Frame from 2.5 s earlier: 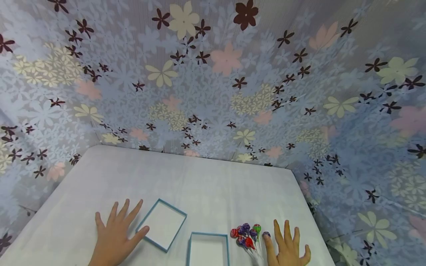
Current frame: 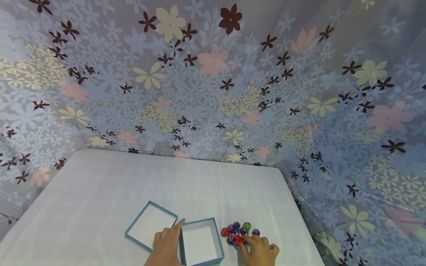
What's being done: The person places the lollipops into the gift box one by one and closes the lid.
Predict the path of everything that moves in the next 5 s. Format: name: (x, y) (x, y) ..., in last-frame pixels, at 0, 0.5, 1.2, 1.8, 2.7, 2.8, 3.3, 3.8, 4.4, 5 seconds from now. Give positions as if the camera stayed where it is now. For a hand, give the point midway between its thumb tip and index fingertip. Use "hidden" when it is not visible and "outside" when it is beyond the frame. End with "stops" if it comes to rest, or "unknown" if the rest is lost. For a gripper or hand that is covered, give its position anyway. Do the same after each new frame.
red lollipop: (239, 239) (239, 239) (239, 240) (240, 240) (237, 231) (235, 229) (227, 224) (214, 225) (197, 228) (191, 232)
right hand: (247, 243) (245, 241) (245, 241) (245, 242) (242, 231) (240, 229) (232, 224) (218, 224) (204, 228) (196, 233)

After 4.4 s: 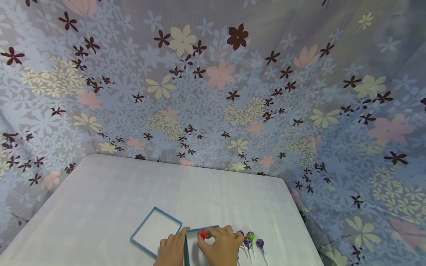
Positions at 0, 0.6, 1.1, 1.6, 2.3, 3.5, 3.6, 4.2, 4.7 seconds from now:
red lollipop: (202, 234) (196, 238) (193, 240) stops
right hand: (208, 235) (201, 240) (199, 241) (198, 245) (198, 246) (200, 246) (201, 246) (203, 243) (211, 235)

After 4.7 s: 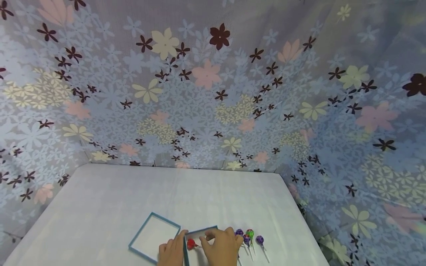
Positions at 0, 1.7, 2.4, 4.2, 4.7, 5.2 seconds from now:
right hand: (208, 236) (256, 227) (268, 234) (267, 238) stops

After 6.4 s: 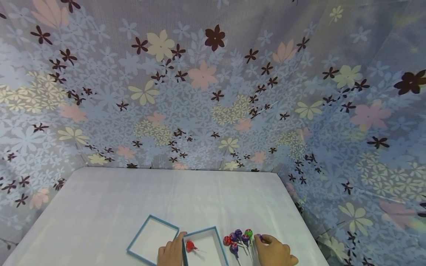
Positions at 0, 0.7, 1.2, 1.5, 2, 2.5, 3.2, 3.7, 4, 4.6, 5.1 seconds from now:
purple lollipop: (260, 237) (259, 234) (255, 233) (252, 233) (246, 230) (236, 224) (227, 226) (221, 228) (214, 231) (206, 234) (201, 236)
right hand: (264, 238) (263, 235) (259, 234) (256, 233) (251, 231) (240, 224) (231, 225) (224, 226) (217, 230) (209, 233) (204, 235)

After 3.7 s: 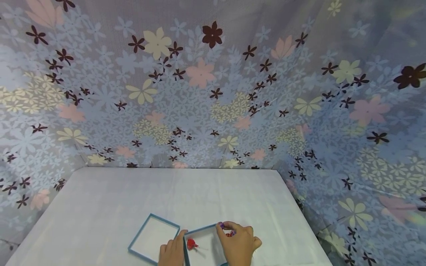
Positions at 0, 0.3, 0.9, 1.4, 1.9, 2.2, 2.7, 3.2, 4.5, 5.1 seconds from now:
purple lollipop: (221, 225) (214, 229) (206, 232) (202, 234) (200, 236) (200, 237) stops
right hand: (225, 223) (217, 228) (209, 231) (205, 233) (203, 235) (204, 237) stops

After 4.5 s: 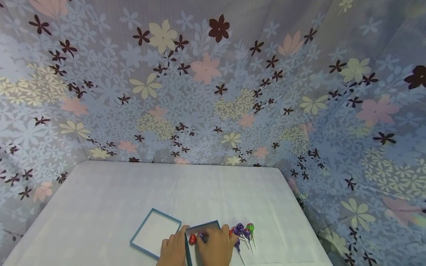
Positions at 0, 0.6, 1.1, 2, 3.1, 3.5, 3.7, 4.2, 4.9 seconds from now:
right hand: (205, 234) (205, 235) (206, 236) (207, 232) (240, 219) (247, 222) (251, 222) (259, 225) (259, 227)

